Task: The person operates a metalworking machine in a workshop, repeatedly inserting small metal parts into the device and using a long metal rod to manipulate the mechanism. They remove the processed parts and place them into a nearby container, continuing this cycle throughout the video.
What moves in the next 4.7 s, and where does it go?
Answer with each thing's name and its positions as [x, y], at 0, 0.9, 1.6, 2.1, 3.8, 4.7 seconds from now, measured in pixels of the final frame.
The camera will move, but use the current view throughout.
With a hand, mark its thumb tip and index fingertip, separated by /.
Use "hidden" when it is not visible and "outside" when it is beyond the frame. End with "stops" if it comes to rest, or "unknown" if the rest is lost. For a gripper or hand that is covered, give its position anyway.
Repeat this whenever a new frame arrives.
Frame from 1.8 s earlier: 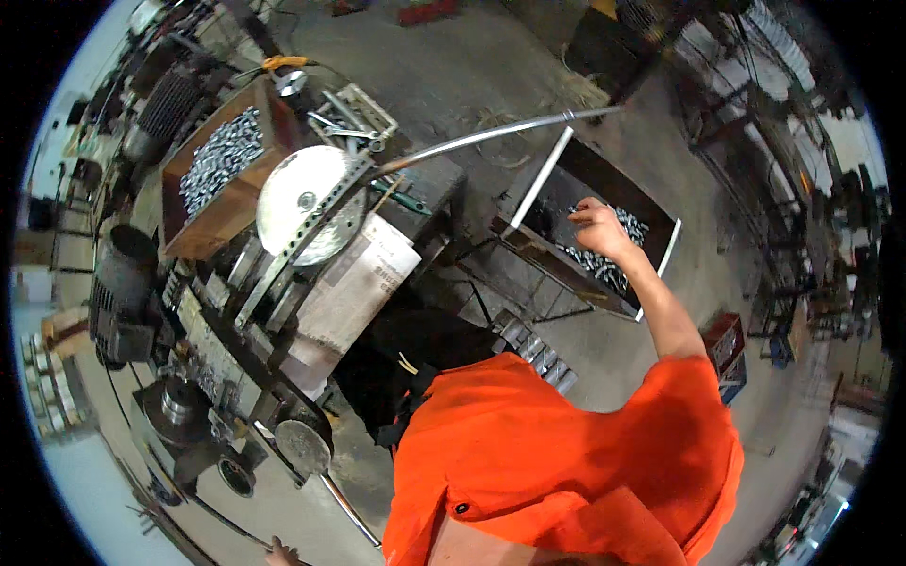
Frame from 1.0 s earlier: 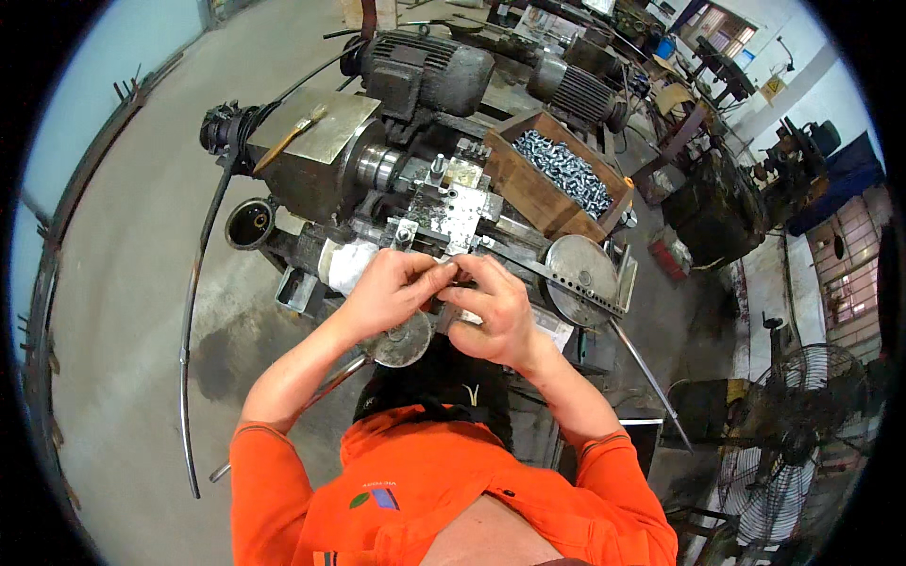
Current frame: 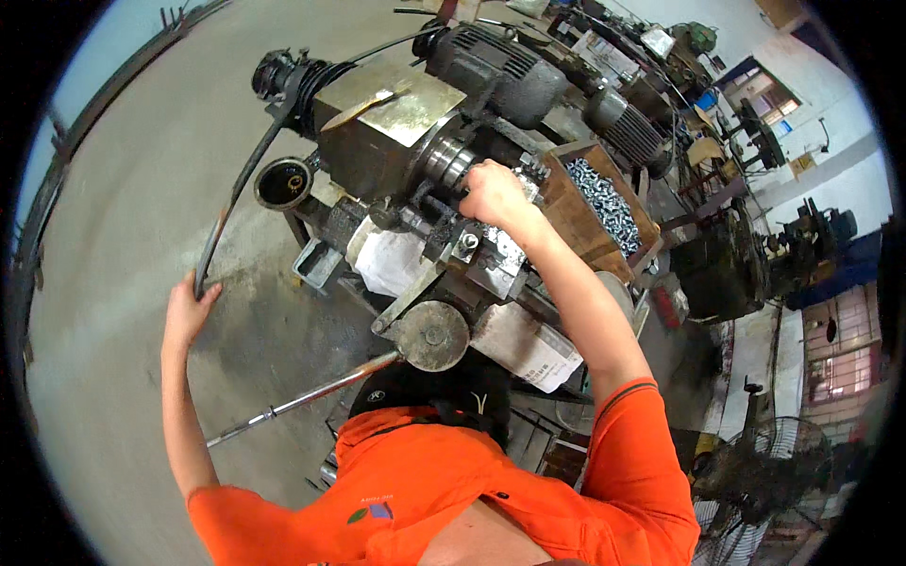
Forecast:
long dark curved clamping rod: [212, 248] [166, 211] [204, 209] [204, 209] [204, 209] [231, 233]
long steel feed lever with large disc: hidden hidden [628, 382] [583, 430] [636, 424] [636, 424]
short black switch handle: hidden hidden [299, 249] [243, 298] [308, 255] hidden
small metal elbow fitting: [466, 181] [501, 183] [463, 181] [463, 181] [463, 181] [447, 171]
left hand: [212, 285]/[198, 285] [168, 220]/[162, 212] [290, 261]/[292, 247] [252, 307]/[251, 299] [308, 268]/[297, 261] [212, 268]/[191, 271]
right hand: [474, 204]/[473, 194] [496, 198]/[487, 176] [635, 390]/[645, 370] [572, 469]/[577, 461] [605, 427]/[609, 413] [454, 203]/[457, 195]

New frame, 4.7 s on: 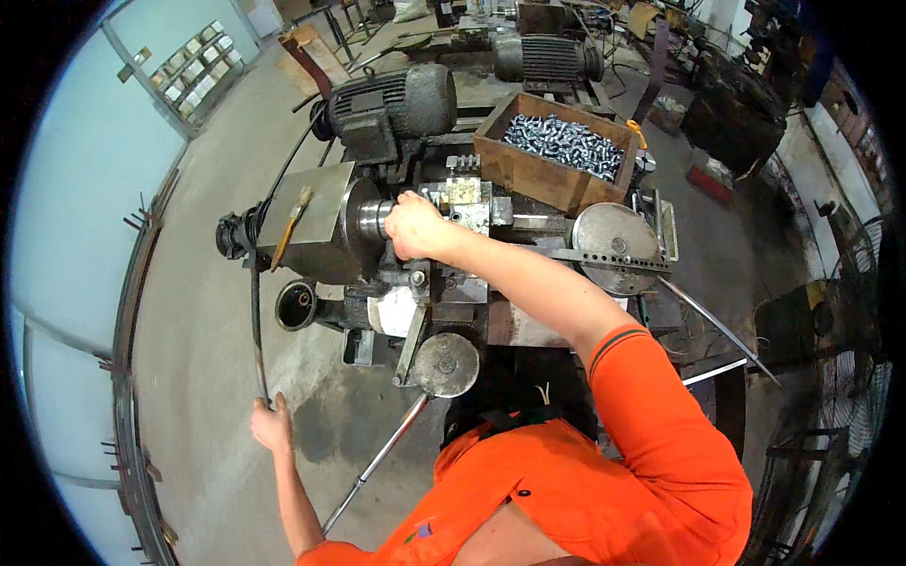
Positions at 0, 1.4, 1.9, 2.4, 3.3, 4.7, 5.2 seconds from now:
long dark curved clamping rod: [260, 371] hidden [372, 376] stops
small metal elbow fitting: [395, 219] [708, 416] hidden hidden hidden hidden hidden
small metal elbow fitting: hidden hidden hidden hidden [688, 405] [476, 312] [407, 300]
right hand: [408, 245]/[408, 237] [707, 421]/[707, 418] [679, 434]/[681, 428] [666, 420]/[667, 409] [682, 417]/[683, 409] [506, 350]/[482, 332] [443, 316]/[428, 304]

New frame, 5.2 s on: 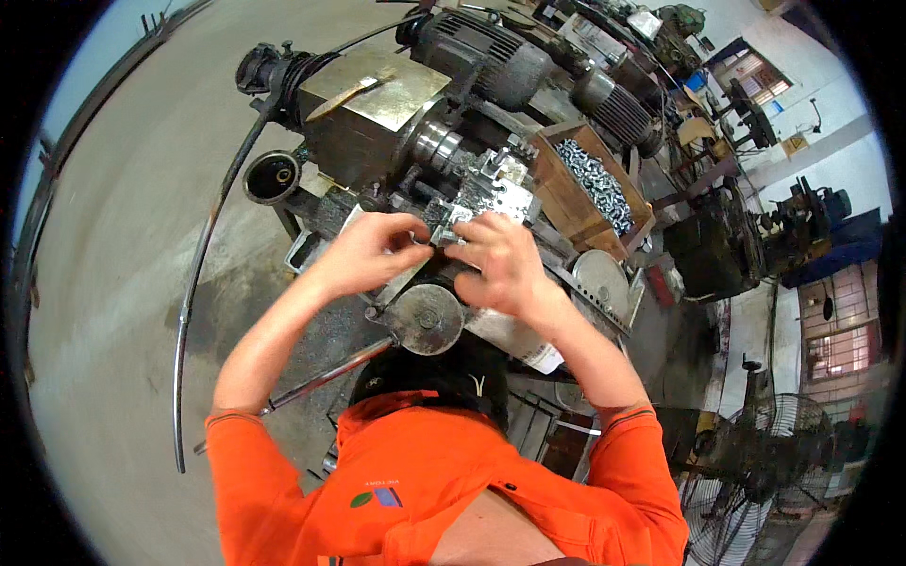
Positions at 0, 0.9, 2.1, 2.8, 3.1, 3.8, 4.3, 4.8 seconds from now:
long dark curved clamping rod: [191, 283] [203, 234] [150, 224] [178, 218] stops
long steel feed lever with large disc: [644, 407] [644, 407] [644, 407] [644, 407] [644, 407] [620, 408] [567, 413] [625, 407]
short black switch handle: hidden hidden hidden hidden [308, 244] [258, 249] [280, 261] [298, 243]
small metal elbow fitting: [439, 238] [463, 165] [463, 164] [471, 162] stops
left hand: [420, 251]/[416, 243] [206, 276]/[192, 269] [148, 237]/[143, 236] [232, 227]/[226, 216] [304, 262]/[298, 253] [249, 257]/[250, 248] [266, 268]/[268, 263] [276, 255]/[276, 246]
right hand: [468, 273]/[459, 253] [467, 182]/[462, 166] [475, 171]/[469, 159] [599, 247]/[601, 219] [635, 355]/[639, 337] [616, 429]/[624, 424] [538, 453]/[542, 447] [619, 432]/[635, 421]

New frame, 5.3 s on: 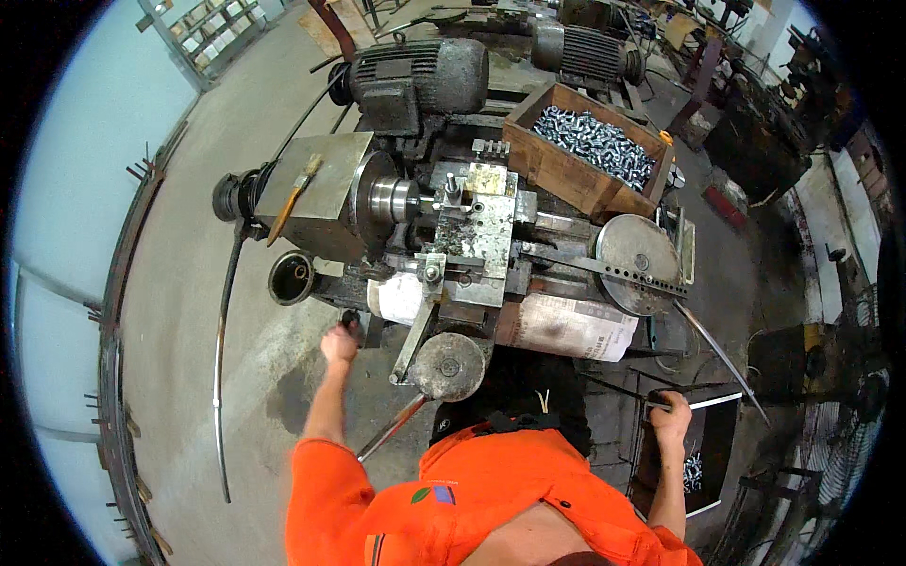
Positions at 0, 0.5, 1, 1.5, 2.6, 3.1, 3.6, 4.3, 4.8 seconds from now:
long dark curved clamping rod: [221, 347] [221, 347] [233, 347] [244, 329] [246, 298] [241, 332] stops
short black switch handle: [348, 320] [330, 324] [344, 329] stops
small metal elbow fitting: [426, 202] [426, 202] [410, 198] [553, 184] hidden hidden hidden hidden hidden
left hand: [352, 325]/[339, 331] [335, 330]/[325, 323] [246, 374]/[233, 384] [259, 356]/[257, 355] [238, 335]/[240, 337] [255, 347]/[255, 351] stops
right hand: [660, 408]/[664, 392] [623, 301]/[619, 273] [421, 232]/[421, 221] [552, 198]/[557, 193] [663, 412]/[663, 416] stops

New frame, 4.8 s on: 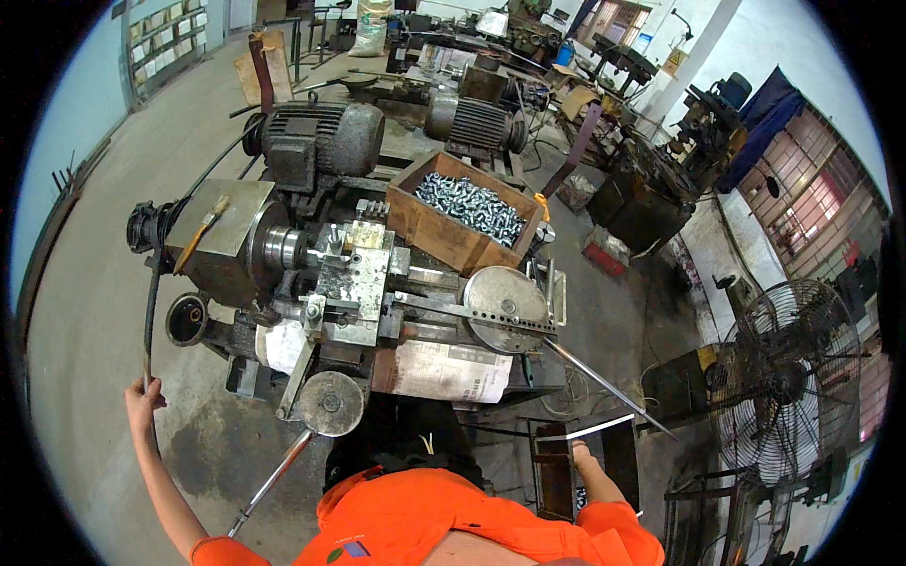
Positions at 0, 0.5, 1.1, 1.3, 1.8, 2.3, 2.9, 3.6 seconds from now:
long dark curved clamping rod: [147, 354] [150, 353] [141, 405] [141, 405] [141, 405] [141, 405] [145, 399] [109, 368]
small metal elbow fitting: hidden [585, 449] [409, 368] [377, 373] [373, 388] [316, 289] [309, 250] [314, 253]
left hand: [156, 379]/[156, 384] [158, 382]/[152, 383] [321, 360]/[331, 361] [364, 369]/[384, 387] [375, 394]/[368, 395] [215, 366]/[220, 358] [162, 437]/[155, 437] [115, 395]/[108, 389]
right hand: [562, 453]/[565, 453] [581, 451]/[586, 445] [438, 409]/[411, 377] [406, 411]/[374, 386] [400, 418]/[381, 401] [346, 319]/[327, 303] [320, 271]/[324, 261] [293, 331]/[256, 312]

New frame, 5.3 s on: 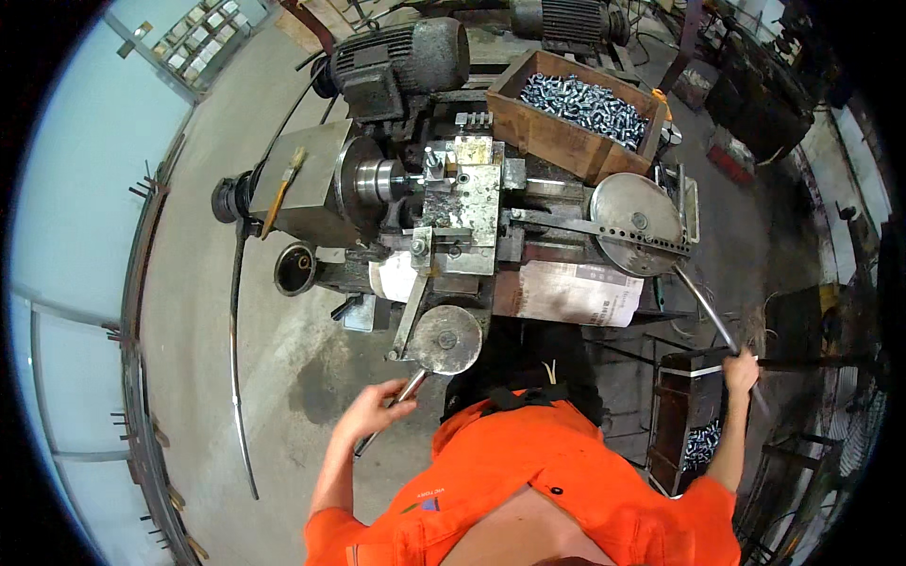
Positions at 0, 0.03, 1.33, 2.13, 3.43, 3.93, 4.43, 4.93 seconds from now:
long dark curved clamping rod: [234, 340] [234, 340] [234, 340] [234, 340] [239, 312] [235, 286] [235, 308] [254, 332]
long steel feed lever with large disc: [722, 330] [716, 334] [736, 308] stops
small metal elbow fitting: hidden hidden hidden hidden hidden hidden [683, 387] [610, 241]
left hand: [407, 403]/[407, 384] [412, 406]/[412, 389] [346, 315]/[332, 309] [307, 311]/[300, 303] [255, 349]/[255, 347] [251, 337]/[245, 339] [248, 341]/[242, 344] [272, 354]/[261, 353]
right hand: [732, 357]/[741, 346] [726, 366]/[735, 357] [701, 335]/[718, 304] [480, 221]/[465, 194] [718, 330]/[723, 306] [672, 413]/[675, 400] [682, 392]/[685, 395] [627, 292]/[613, 254]

